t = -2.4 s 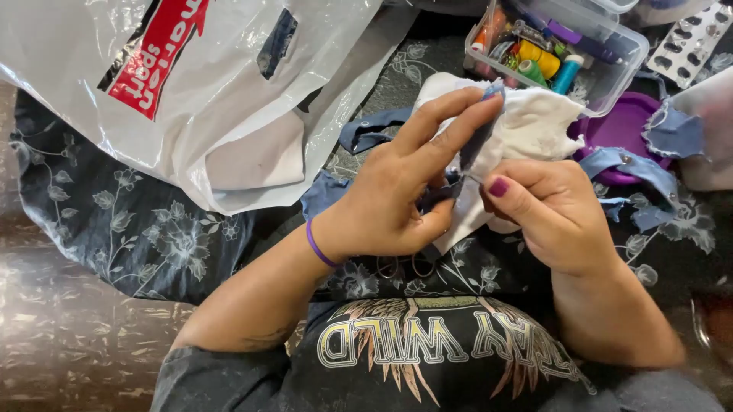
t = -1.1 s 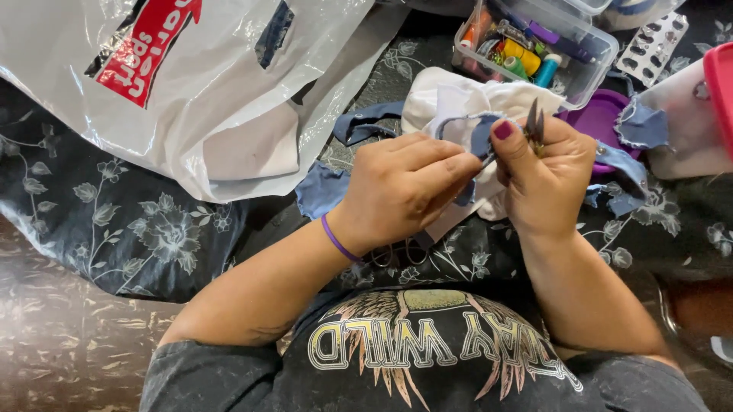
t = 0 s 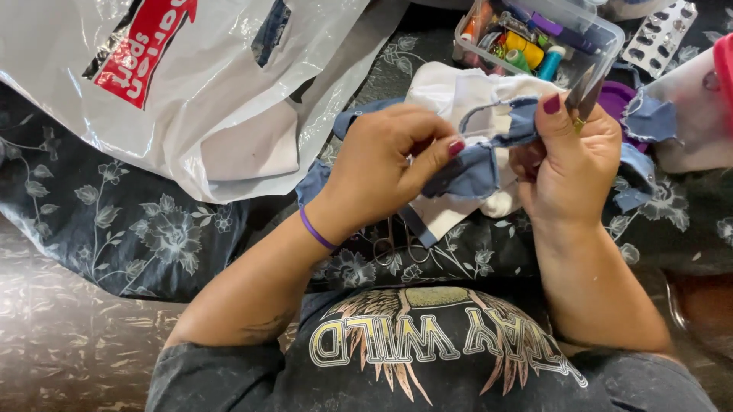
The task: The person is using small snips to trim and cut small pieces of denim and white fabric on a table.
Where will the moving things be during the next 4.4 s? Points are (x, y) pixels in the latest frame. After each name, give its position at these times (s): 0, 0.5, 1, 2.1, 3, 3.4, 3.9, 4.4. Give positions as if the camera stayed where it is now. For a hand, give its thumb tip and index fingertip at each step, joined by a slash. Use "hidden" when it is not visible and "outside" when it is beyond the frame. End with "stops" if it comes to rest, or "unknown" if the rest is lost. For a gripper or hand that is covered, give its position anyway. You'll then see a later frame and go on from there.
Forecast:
small thread snips: (582, 97) (541, 111) (513, 135) (501, 156) (506, 153) stops
white garment with blue denim trim: (481, 140) (462, 143) (466, 130) (468, 128) (465, 138) (456, 140) (468, 132) (467, 132)
left hand: (456, 140)/(451, 153) (403, 80)/(405, 87) (459, 141)/(460, 131) (464, 153)/(460, 144) (420, 101)/(435, 106) (372, 60)/(374, 64) (453, 151)/(454, 148) (445, 133)/(448, 137)
right hand: (548, 99)/(536, 107) (521, 109)/(501, 121) (471, 155)/(475, 135) (459, 159)/(464, 154) (457, 161)/(471, 157) stops

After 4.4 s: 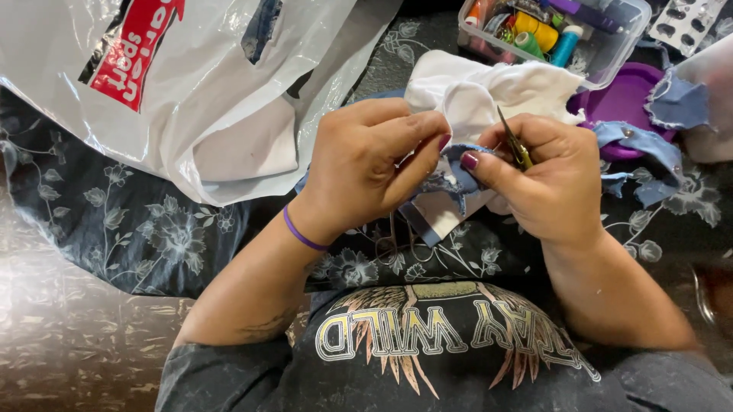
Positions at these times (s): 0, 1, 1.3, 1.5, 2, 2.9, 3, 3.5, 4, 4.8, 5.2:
small thread snips: (514, 144) (517, 137) (517, 137) (518, 135) (524, 129) (556, 109) (564, 102) (584, 85) (562, 91) (506, 124) (507, 118)
white garment with blue denim trim: (470, 128) (479, 126) (476, 125) (478, 123) (467, 130) (474, 139) (476, 139) (475, 135) (468, 136) (458, 140) (466, 126)
left hand: (443, 133)/(447, 137) (447, 146)/(455, 135) (447, 143)/(446, 141) (444, 136)/(442, 135) (406, 94)/(407, 99) outside/(199, 1) outside outside/(106, 39) (225, 23)/(231, 32) (430, 134)/(445, 125) (462, 146)/(460, 136)
right hand: (466, 155)/(480, 151) (472, 149)/(482, 146) (471, 148)/(482, 146) (473, 147)/(484, 146) (479, 140)/(487, 142) (510, 120)/(518, 111) (513, 118)/(523, 107) (533, 108)/(543, 99) (518, 111)/(525, 105) (475, 139)/(476, 141) (479, 139)/(481, 142)

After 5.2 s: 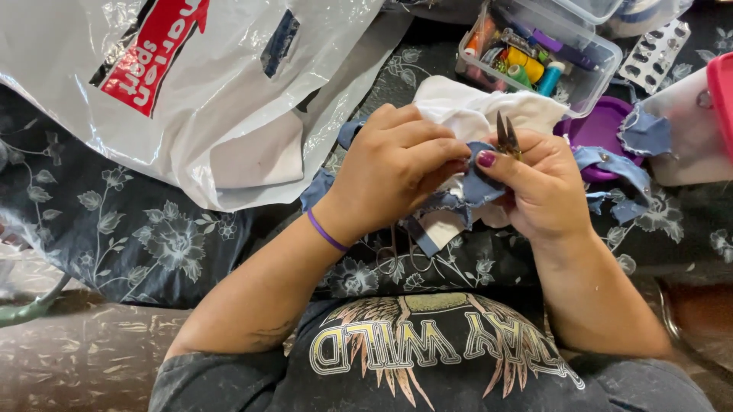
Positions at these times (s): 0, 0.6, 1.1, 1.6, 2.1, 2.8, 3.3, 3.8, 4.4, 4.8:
small thread snips: (506, 138) (526, 122) (540, 117) (548, 112) (586, 108) (624, 138) (531, 174) (473, 191) (506, 131) (545, 174)
white garment with blue denim trim: (474, 143) (479, 149) (484, 152) (485, 155) (489, 146) (490, 150) (485, 137) (485, 137) (466, 128) (466, 149)
left hand: (470, 161)/(467, 152) (444, 165)/(464, 165) (460, 192)/(451, 181) (442, 132)/(443, 157) (416, 116)/(421, 142) (384, 101)/(382, 116) (416, 106)/(420, 117) (402, 100)/(404, 105) (470, 175)/(476, 129) (403, 121)/(413, 107)
right hand: (480, 156)/(482, 159) (497, 138)/(496, 132) (507, 125)/(506, 128) (514, 129)/(514, 124) (546, 115)/(556, 118) (581, 119)/(616, 114) (511, 168)/(507, 133) (433, 215)/(445, 158) (470, 139)/(464, 147) (487, 196)/(487, 159)

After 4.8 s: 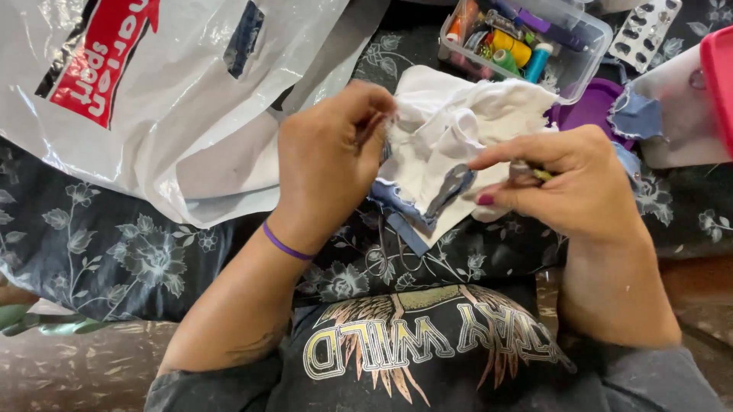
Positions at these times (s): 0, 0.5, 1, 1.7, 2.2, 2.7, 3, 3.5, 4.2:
small thread snips: (534, 172) (514, 150) (543, 121) (536, 112) (541, 105) (523, 125) (499, 160) (502, 167) (500, 169)
white garment with blue denim trim: (452, 147) (452, 147) (466, 143) (475, 139) (466, 134) (473, 127) (459, 134) stops
left hand: (382, 121)/(391, 106) (408, 115)/(394, 127) (439, 192)/(426, 184) (455, 180)/(442, 173) (491, 238)/(476, 215) (476, 192)/(467, 144) (453, 168)/(449, 149) (452, 177)/(448, 149) (445, 173)/(440, 158)
right hand: (474, 196)/(473, 157) (465, 171)/(481, 145) (504, 132)/(507, 138) (526, 133)/(506, 131) (515, 120)/(512, 121) (494, 148)/(502, 156) (455, 177)/(476, 178) (465, 173)/(478, 178) (476, 177)/(472, 178)

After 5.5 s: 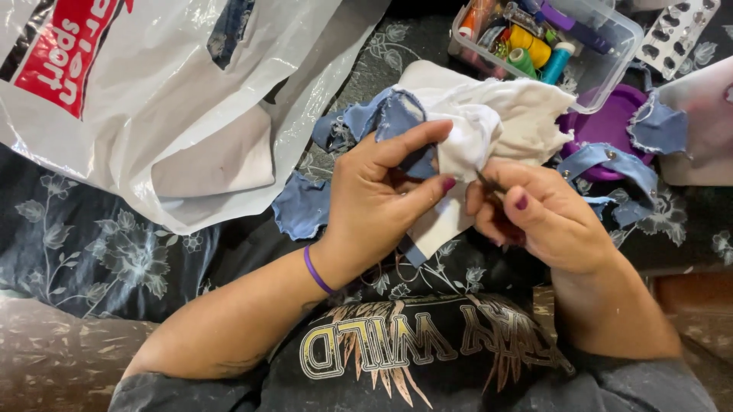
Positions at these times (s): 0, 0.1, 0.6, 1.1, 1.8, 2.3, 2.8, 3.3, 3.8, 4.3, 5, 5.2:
small thread snips: (494, 187) (481, 208) (481, 197) (479, 196) (475, 193) (477, 194) (475, 194) stops
left hand: (446, 179)/(444, 129) (447, 177)/(444, 124) (445, 170)/(440, 115) (442, 168)/(436, 111) (446, 169)/(439, 114) (438, 165)/(435, 114) (438, 164)/(435, 112) stops
right hand: (506, 194)/(472, 214) (507, 189)/(466, 218) (492, 177)/(472, 213) (491, 175)/(471, 213) (482, 174)/(475, 210) (488, 174)/(469, 209) (487, 174)/(468, 210) (481, 170)/(461, 208) (479, 174)/(465, 209) (481, 170)/(462, 207) (489, 163)/(468, 201) (482, 165)/(463, 204)

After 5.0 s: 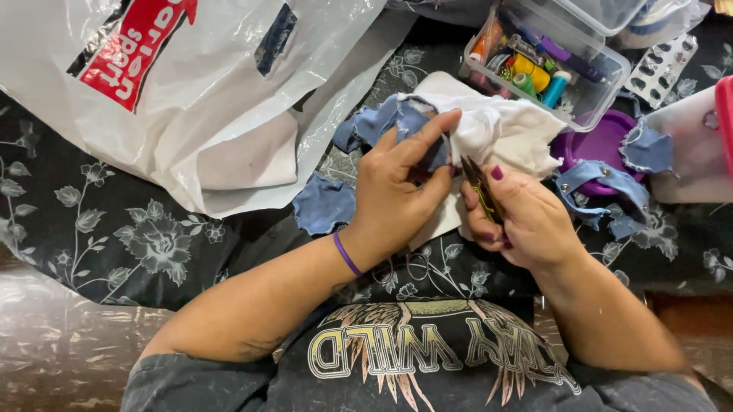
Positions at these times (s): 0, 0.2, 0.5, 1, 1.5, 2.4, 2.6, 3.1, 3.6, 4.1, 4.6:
left hand: (444, 169)/(453, 116) (443, 166)/(451, 114) (442, 163)/(454, 117) (450, 170)/(464, 121) (449, 172)/(466, 122) (444, 169)/(459, 120) (446, 168)/(462, 123) (452, 172)/(469, 126) (444, 169)/(459, 119) (450, 170)/(470, 127) (450, 174)/(472, 129)

